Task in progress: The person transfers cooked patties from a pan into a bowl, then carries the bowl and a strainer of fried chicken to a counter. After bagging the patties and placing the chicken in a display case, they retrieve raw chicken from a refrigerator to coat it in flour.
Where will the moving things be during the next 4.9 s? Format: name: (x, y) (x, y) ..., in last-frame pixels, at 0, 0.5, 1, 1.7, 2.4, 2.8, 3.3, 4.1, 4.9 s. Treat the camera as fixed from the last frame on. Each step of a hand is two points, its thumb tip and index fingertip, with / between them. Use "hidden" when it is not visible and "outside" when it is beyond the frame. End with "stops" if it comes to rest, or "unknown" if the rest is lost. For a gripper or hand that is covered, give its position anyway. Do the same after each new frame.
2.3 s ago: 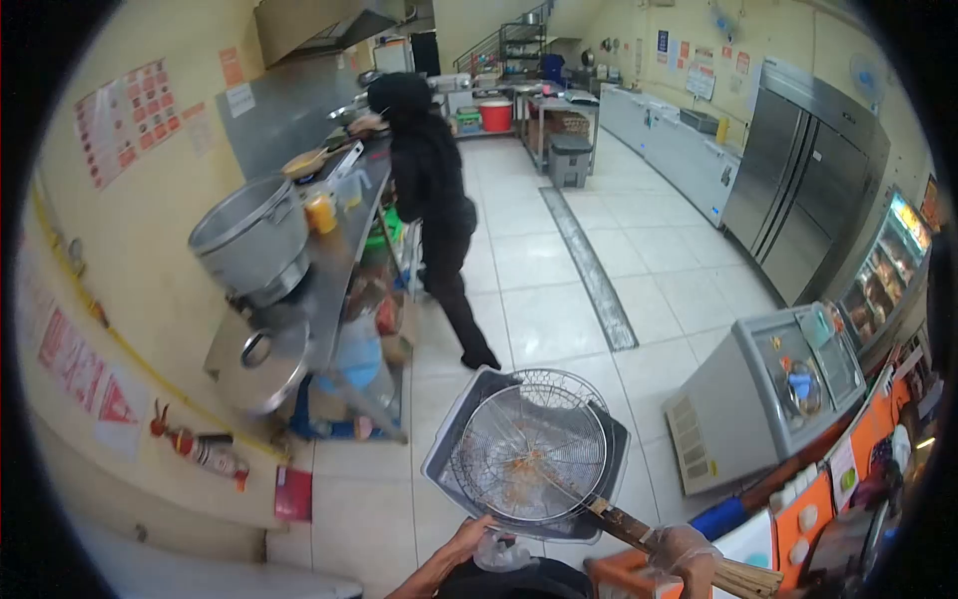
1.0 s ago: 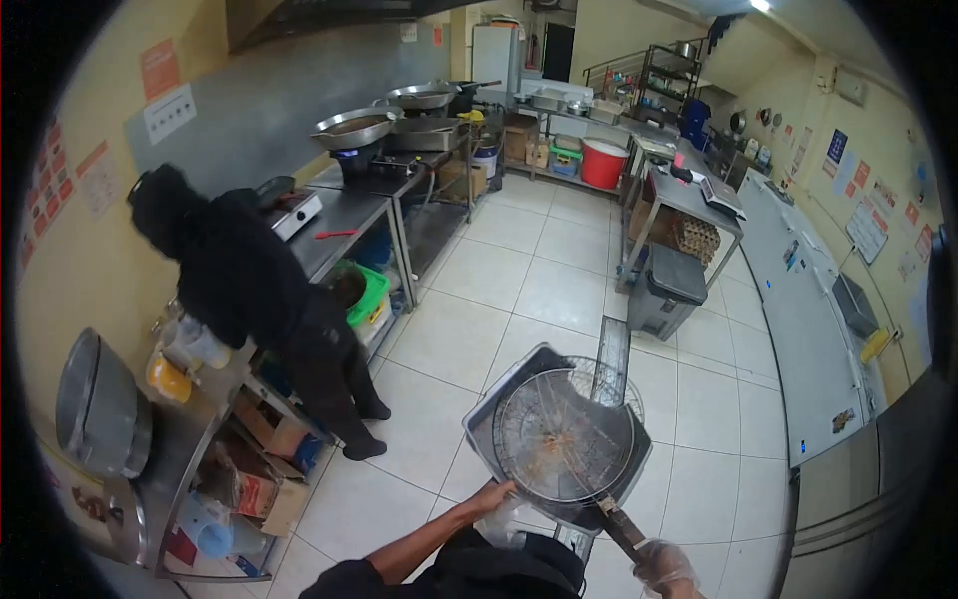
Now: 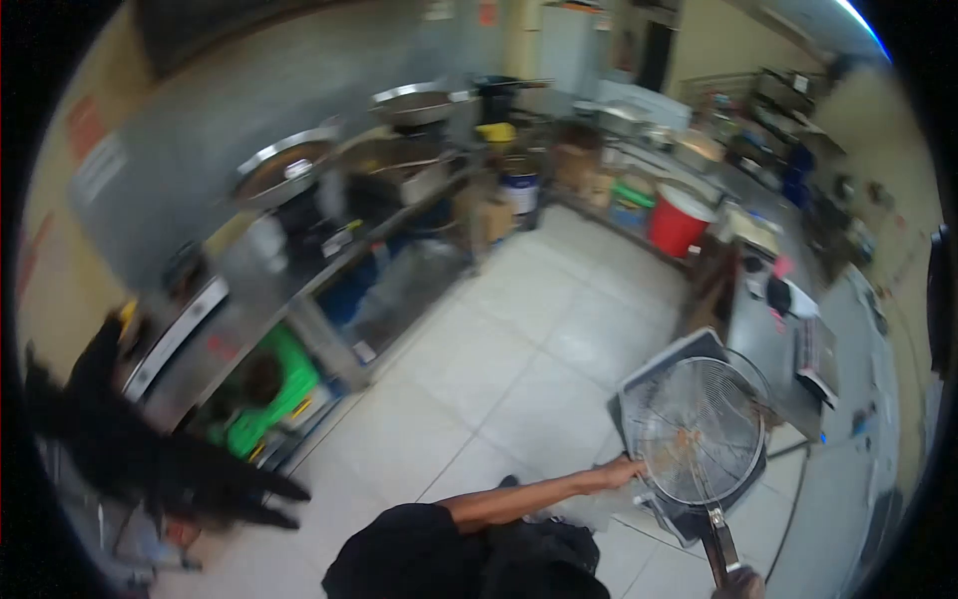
gray rectangular tray: (690, 434) (715, 427) (745, 372) hidden hidden hidden hidden hidden (747, 362)
left hand: (647, 462)/(645, 471) (681, 434)/(679, 446) (728, 354)/(712, 375) (522, 294)/(512, 299) (381, 224)/(383, 233) (432, 174)/(429, 180) (436, 175)/(439, 179) (442, 166)/(442, 170) (460, 218)/(457, 235)
right hand: (719, 593)/(726, 586) (746, 541)/(753, 536) (766, 454)/(775, 451) (499, 235)/(525, 224) (405, 201)/(408, 203) (421, 159)/(432, 157) (370, 153)/(374, 154) (368, 156)/(368, 157) (409, 249)/(397, 262)

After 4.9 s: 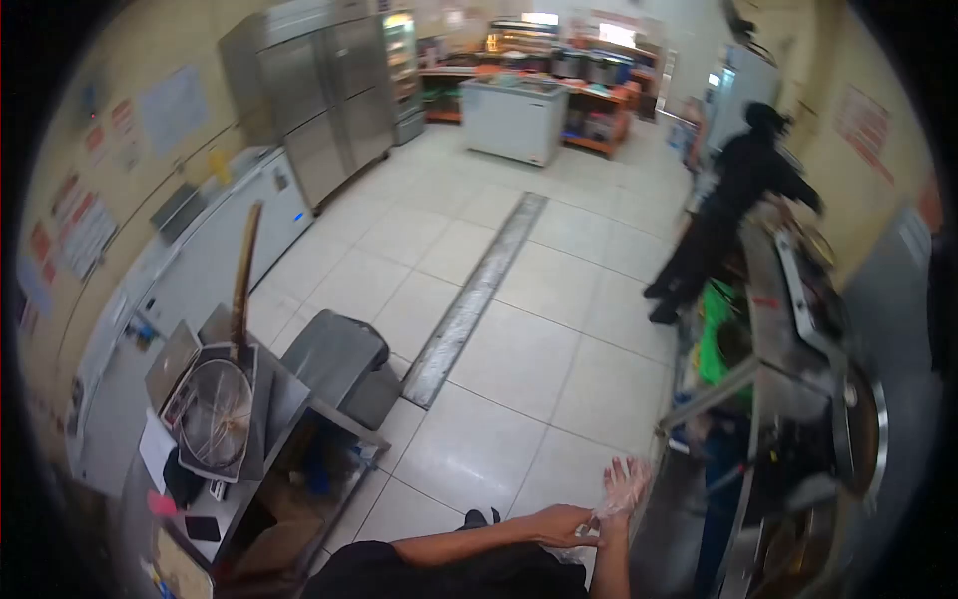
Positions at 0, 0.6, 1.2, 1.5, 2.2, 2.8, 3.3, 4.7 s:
left hand: (598, 539)/(592, 525) (533, 257)/(533, 267) (427, 172)/(423, 170) (428, 146)/(426, 147) unknown
right hand: (642, 469)/(648, 458) (567, 220)/(560, 228) (553, 234)/(559, 238) (539, 212)/(544, 215) unknown

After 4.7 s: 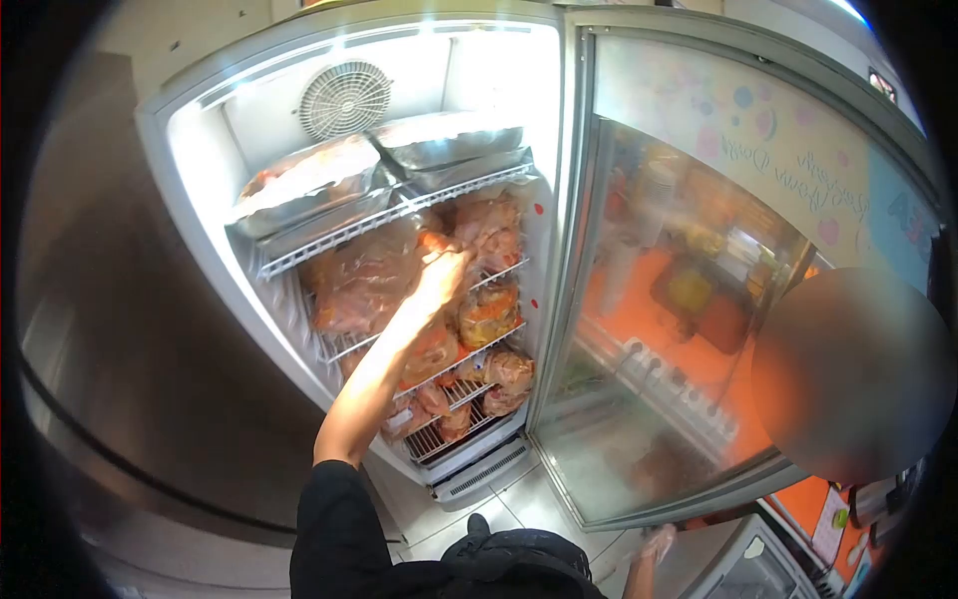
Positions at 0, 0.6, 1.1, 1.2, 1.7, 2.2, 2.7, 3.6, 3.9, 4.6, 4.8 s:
left hand: (472, 268)/(469, 259) (454, 242)/(459, 235) (434, 247)/(431, 237) (433, 247)/(430, 238) (424, 251)/(416, 239) (430, 275)/(432, 278) (432, 266)/(424, 257) (423, 259)/(428, 262) (423, 265)/(427, 262) (414, 251)/(419, 252) (424, 268)/(421, 269)
right hand: (667, 515)/(662, 511) (481, 287)/(491, 259) (453, 252)/(461, 244) (451, 250)/(459, 240) (428, 227)/(435, 210) (485, 200)/(499, 192) (449, 256)/(449, 237) (435, 253)/(433, 246) (438, 254)/(432, 249) (438, 254)/(434, 253) (461, 253)/(454, 255)

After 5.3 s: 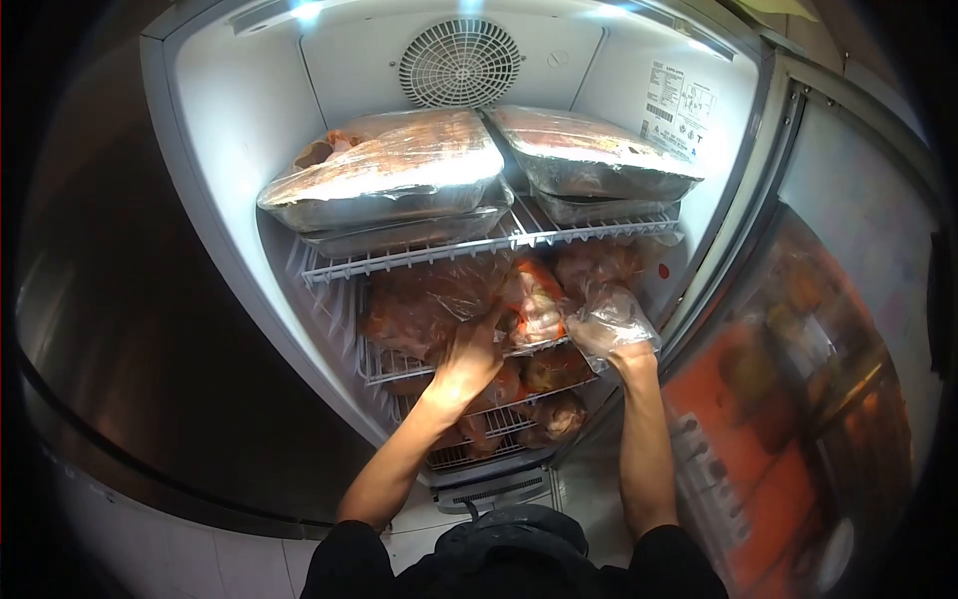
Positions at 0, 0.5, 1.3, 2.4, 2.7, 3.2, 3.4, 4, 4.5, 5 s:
left hand: (499, 333)/(505, 300) (489, 324)/(489, 299) (485, 324)/(493, 293) (476, 342)/(481, 321) (519, 315)/(505, 292) (520, 273)/(510, 259) (515, 264)/(498, 261) (488, 282)/(488, 268) (466, 287)/(465, 297) (517, 262)/(502, 261)
right hand: (568, 307)/(581, 297) (511, 280)/(519, 268) (563, 260)/(566, 252) (574, 256)/(573, 252) (594, 244)/(584, 240) (603, 263)/(609, 243) (633, 252)/(628, 245) (606, 273)/(600, 266) (502, 386)/(494, 349) (617, 254)/(629, 244)

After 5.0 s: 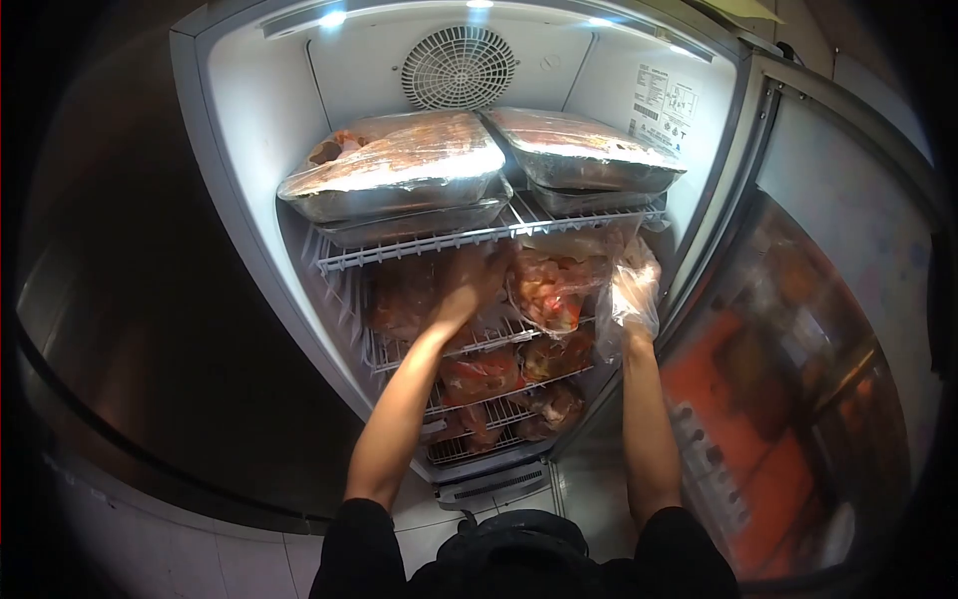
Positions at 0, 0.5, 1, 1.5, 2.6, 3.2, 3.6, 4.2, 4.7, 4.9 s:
left hand: (516, 251)/(501, 252) (527, 243)/(524, 247) (546, 312)/(536, 292) (554, 326)/(544, 298) (555, 572)/(547, 559) outside outside unknown
right hand: (608, 242)/(619, 233) (578, 289)/(581, 269) (567, 268)/(568, 264) (653, 254)/(655, 247) outside outside unknown

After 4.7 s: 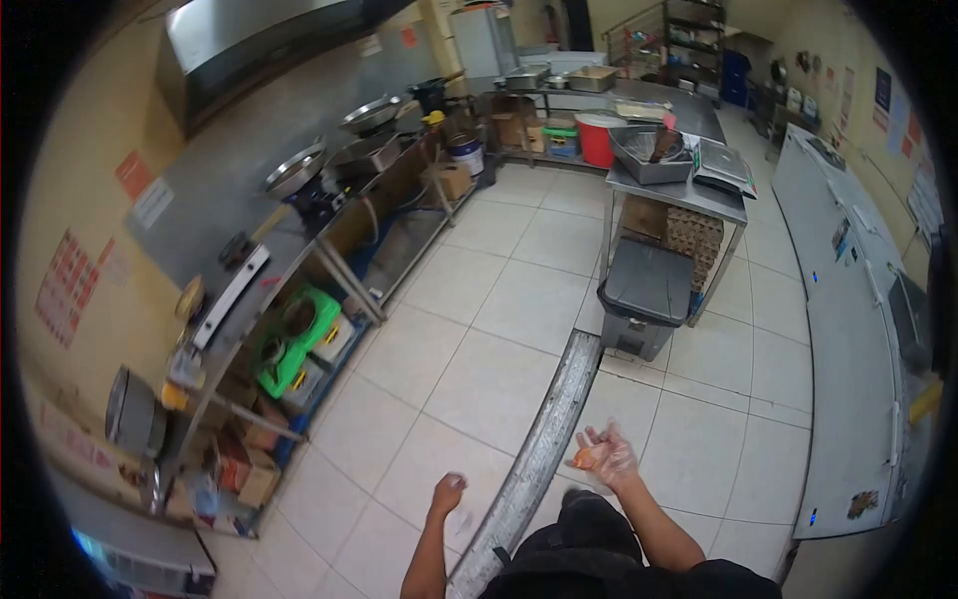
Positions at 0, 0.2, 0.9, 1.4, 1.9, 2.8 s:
left hand: (464, 483)/(461, 481) (499, 358)/(497, 356) (458, 269)/(453, 278) (475, 155)/(473, 160) (468, 164)/(468, 167) (496, 118)/(495, 120)
right hand: (614, 425)/(604, 439) (602, 315)/(588, 322) (534, 143)/(547, 147) (521, 101)/(526, 105) (513, 82)/(516, 85) (522, 85)/(524, 81)

